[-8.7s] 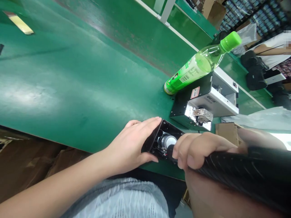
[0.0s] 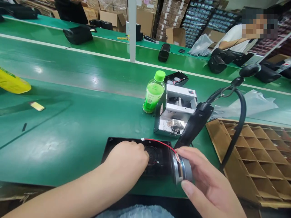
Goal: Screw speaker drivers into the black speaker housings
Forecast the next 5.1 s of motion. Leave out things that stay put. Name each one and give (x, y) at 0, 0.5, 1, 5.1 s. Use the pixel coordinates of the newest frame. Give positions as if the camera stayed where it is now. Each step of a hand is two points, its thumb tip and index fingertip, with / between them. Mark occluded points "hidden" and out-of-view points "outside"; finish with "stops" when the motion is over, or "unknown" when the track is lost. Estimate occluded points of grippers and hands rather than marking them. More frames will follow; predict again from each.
black electric screwdriver: (195, 126) (195, 126) (195, 126) (240, 142)
round speaker driver with wire: (182, 168) (154, 155) (149, 157) (164, 159)
left hand: (134, 159)/(138, 165) (125, 160)/(133, 162) (124, 164)/(132, 160) (156, 160)/(163, 158)
right hand: (183, 176)/(176, 154) (163, 162)/(149, 153) (159, 163)/(145, 160) outside/(224, 112)

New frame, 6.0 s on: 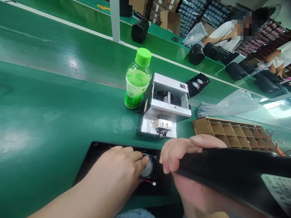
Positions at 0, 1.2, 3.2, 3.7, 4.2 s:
black electric screwdriver: (232, 173) hidden hidden outside outside
left hand: (138, 171)/(144, 168) (140, 177)/(146, 165) (141, 179)/(151, 167) (143, 176)/(148, 163) (143, 179)/(148, 164)

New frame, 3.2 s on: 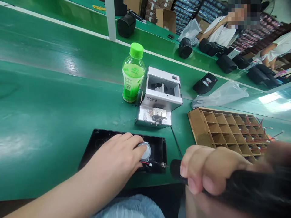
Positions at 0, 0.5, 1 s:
black electric screwdriver: (241, 188) (203, 175) (191, 195)
right hand: (275, 183)/(287, 158) (204, 161)/(217, 141) (170, 182)/(182, 181)

